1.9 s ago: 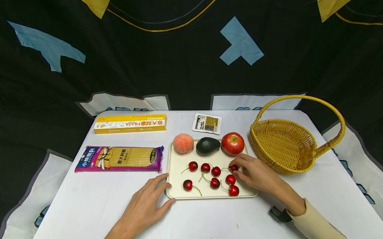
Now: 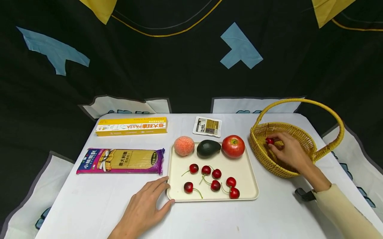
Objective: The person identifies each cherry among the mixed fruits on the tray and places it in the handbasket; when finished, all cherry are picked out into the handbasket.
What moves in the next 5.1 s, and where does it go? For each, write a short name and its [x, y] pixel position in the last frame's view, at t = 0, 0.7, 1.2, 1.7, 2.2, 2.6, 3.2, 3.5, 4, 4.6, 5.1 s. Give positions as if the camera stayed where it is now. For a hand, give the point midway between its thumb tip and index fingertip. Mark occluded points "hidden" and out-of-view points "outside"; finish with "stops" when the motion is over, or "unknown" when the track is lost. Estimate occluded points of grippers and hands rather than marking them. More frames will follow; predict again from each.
red cherry: [231, 182] [231, 182] [231, 182] [231, 182] [231, 182] [231, 182] [231, 180] [233, 179] [242, 166] [260, 148] [270, 144]
right hand: [263, 141] [264, 139] [266, 136] [256, 140] [238, 161] [227, 178] [224, 181] [226, 180] [236, 169] [254, 150] [265, 145]

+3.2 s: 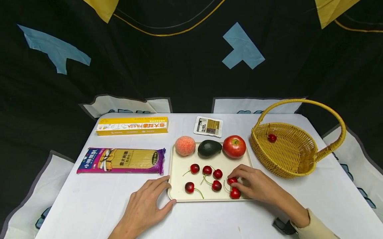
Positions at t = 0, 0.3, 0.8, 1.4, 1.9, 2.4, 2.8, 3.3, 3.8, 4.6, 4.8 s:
red cherry: [232, 181] [234, 179] [244, 167] [262, 149] [271, 144] stops
right hand: [225, 182] [227, 180] [238, 169] [256, 151] [266, 146] [265, 144] [264, 143] [264, 142] [262, 139] [232, 157] [223, 162]

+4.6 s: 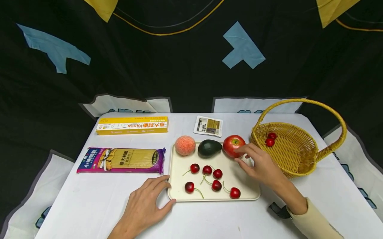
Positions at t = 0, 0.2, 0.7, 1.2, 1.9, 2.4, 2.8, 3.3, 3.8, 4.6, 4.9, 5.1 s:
red cherry: [218, 174] [218, 174] [218, 174] [219, 175] [232, 160] [255, 148] [269, 144] stops
right hand: [232, 157] [223, 162] [213, 173] [213, 175] [227, 162] [250, 149] [264, 146] [265, 147] [263, 148] [265, 146] [262, 146] [256, 151]

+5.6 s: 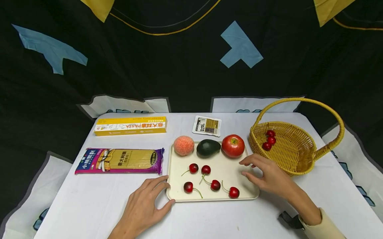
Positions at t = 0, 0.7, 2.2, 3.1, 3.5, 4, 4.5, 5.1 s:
red cherry: [234, 193] [233, 192] [257, 152] [274, 143] [278, 140] stops
right hand: [237, 169] [228, 191] [251, 154] [268, 143] [272, 140] [271, 141] [270, 139] [252, 143]

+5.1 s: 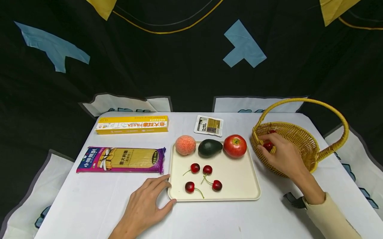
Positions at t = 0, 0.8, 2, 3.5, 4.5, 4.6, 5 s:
dark red cherry: [217, 185] [217, 185] [218, 188] [269, 148] [277, 147] stops
right hand: [254, 143] [224, 169] [213, 190] [264, 150] [272, 148] stops

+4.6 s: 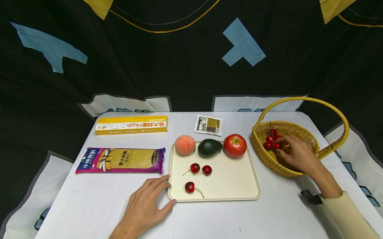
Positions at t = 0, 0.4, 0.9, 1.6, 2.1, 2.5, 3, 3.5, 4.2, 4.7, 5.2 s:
dark red cherry: [207, 170] [207, 170] [207, 170] [207, 170] [207, 170] [207, 170] [205, 171] [215, 170] [243, 158] [266, 146] [275, 146]
right hand: [271, 147] [271, 146] [269, 144] [246, 149] [219, 162] [204, 170] [200, 175] [208, 173] [238, 160] [261, 148] [269, 146]

